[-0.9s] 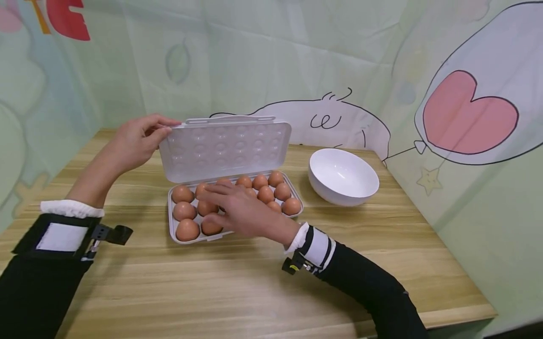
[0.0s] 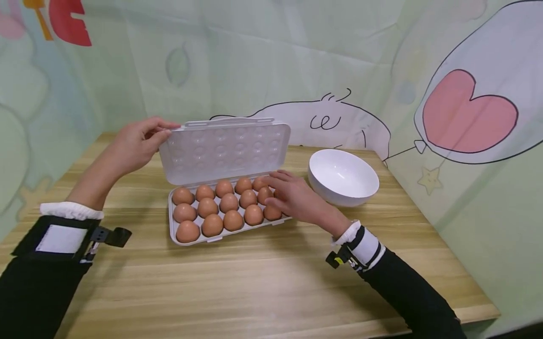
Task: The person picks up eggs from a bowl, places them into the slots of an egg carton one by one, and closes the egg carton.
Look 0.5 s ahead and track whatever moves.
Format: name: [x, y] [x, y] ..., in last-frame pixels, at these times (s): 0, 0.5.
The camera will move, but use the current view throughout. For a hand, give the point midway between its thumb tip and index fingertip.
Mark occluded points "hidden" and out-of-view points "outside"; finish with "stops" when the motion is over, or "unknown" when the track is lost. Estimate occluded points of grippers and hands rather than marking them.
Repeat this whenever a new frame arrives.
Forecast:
right hand: [254, 190] [286, 178]

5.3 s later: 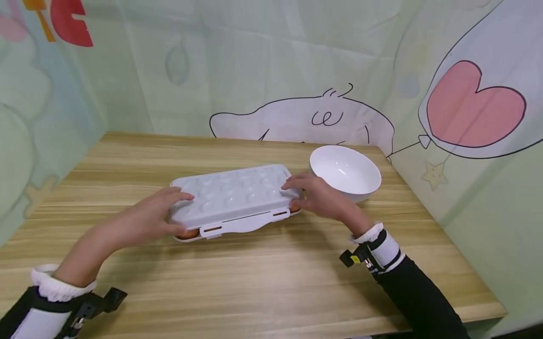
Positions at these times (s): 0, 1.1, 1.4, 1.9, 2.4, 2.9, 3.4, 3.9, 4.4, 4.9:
white plastic egg carton: [235, 200] [235, 202] [234, 201] [235, 198] [237, 189] [240, 179] stops
left hand: [183, 215] [188, 221] [188, 219] [188, 213] [189, 199] [192, 186] [200, 188] stops
right hand: [276, 198] [275, 206] [275, 206] [275, 207] [272, 202] [269, 195] [264, 199] stops

